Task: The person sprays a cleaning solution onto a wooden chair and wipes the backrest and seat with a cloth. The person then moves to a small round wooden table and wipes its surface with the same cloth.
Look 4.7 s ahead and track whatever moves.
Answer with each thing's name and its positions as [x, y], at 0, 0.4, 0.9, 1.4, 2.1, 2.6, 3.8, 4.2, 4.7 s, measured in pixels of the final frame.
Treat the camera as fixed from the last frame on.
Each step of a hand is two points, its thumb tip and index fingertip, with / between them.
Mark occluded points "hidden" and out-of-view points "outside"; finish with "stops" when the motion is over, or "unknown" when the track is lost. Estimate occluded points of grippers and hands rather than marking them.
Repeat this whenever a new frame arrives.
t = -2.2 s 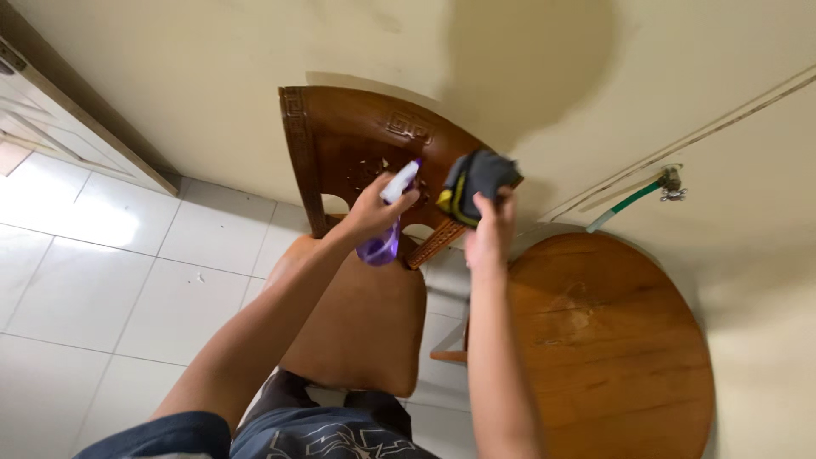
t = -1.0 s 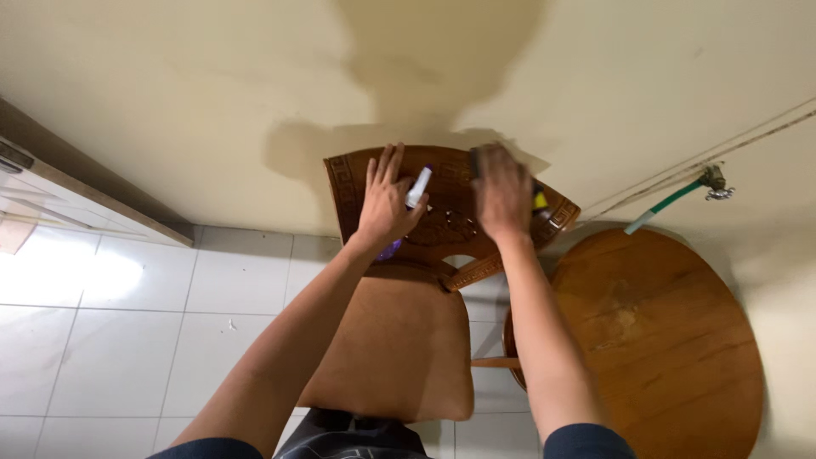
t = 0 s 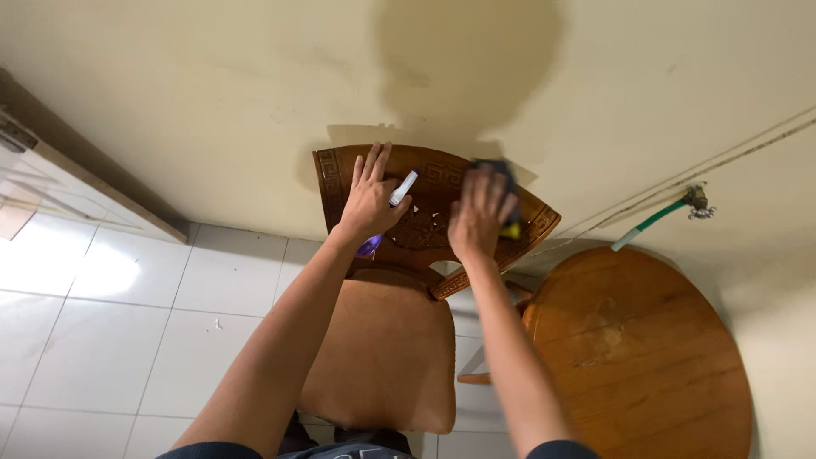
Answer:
purple spray bottle with white nozzle: [383, 224] [379, 228] [362, 233] [348, 233] [332, 227] [305, 211] [293, 209] [281, 215] [283, 235]
dark gray and yellow cloth: [495, 195] [488, 187] [432, 177] [460, 191] [421, 174] [394, 180] [355, 185] [373, 221] [359, 222]
left hand: [407, 199]/[393, 196] [408, 209]/[401, 195] [390, 209]/[393, 195] [375, 210]/[378, 202] [361, 210]/[362, 196] [331, 198]/[345, 188] [326, 192]/[342, 176] [307, 205]/[330, 199] [318, 222]/[326, 216]
right hand: [467, 201]/[479, 169] [465, 187]/[472, 164] [412, 195]/[429, 165] [438, 203]/[457, 173] [395, 195]/[416, 164] [373, 189]/[399, 171] [337, 198]/[357, 175] [379, 235]/[398, 210] [364, 235]/[377, 209]

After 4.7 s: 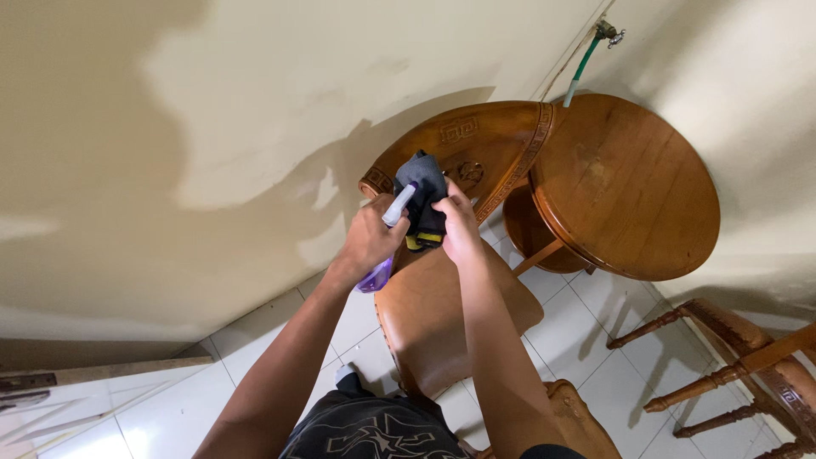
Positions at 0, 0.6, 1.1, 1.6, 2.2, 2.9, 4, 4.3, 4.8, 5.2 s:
purple spray bottle with white nozzle: [383, 250] [389, 247] [376, 230] [367, 235] [363, 241] [372, 248] [400, 260] [402, 259] [402, 259] [405, 252]
dark gray and yellow cloth: [422, 198] [430, 201] [406, 201] [400, 184] [414, 172] [434, 183] [466, 180] [457, 176] [445, 183] [446, 185]
left hand: [402, 219]/[399, 211] [401, 215]/[395, 207] [393, 207]/[385, 186] [384, 218]/[380, 191] [384, 214]/[378, 183] [397, 230]/[391, 211] [428, 229]/[419, 201] [426, 227]/[419, 203] [424, 225]/[415, 201] [429, 221]/[422, 194]
right hand: [435, 203]/[426, 178] [445, 204]/[435, 178] [405, 212]/[409, 179] [397, 199]/[399, 176] [404, 185]/[411, 156] [419, 195]/[434, 165] [448, 192]/[459, 163] [444, 190]/[450, 155] [440, 201]/[444, 168] [430, 208]/[440, 176]

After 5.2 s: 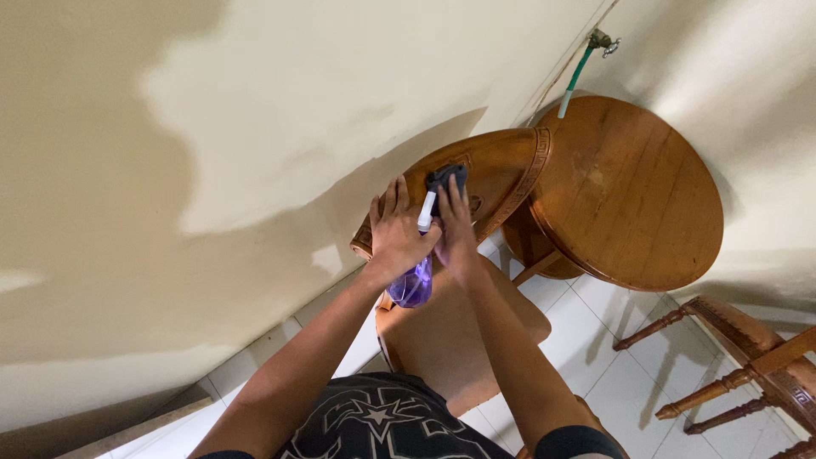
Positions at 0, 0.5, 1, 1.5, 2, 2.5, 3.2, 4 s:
purple spray bottle with white nozzle: [414, 263] [416, 262] [438, 241] [457, 224] [458, 228] [458, 225] [451, 230] [464, 212]
dark gray and yellow cloth: [447, 190] [468, 184] [474, 166] [520, 160] [520, 161] [497, 146] [483, 148] [457, 156]
left hand: [436, 229]/[425, 202] [435, 228]/[419, 200] [458, 211]/[437, 178] [479, 205]/[464, 176] [476, 207]/[460, 188] [480, 204]/[467, 181] [467, 202]/[457, 184] [503, 188]/[476, 152]
right hand: [434, 215]/[442, 182] [450, 196]/[463, 166] [459, 183]/[469, 151] [487, 177]/[505, 147] [507, 171]/[523, 143] [492, 177]/[475, 141] [463, 151]/[453, 140] [499, 192]/[483, 159]

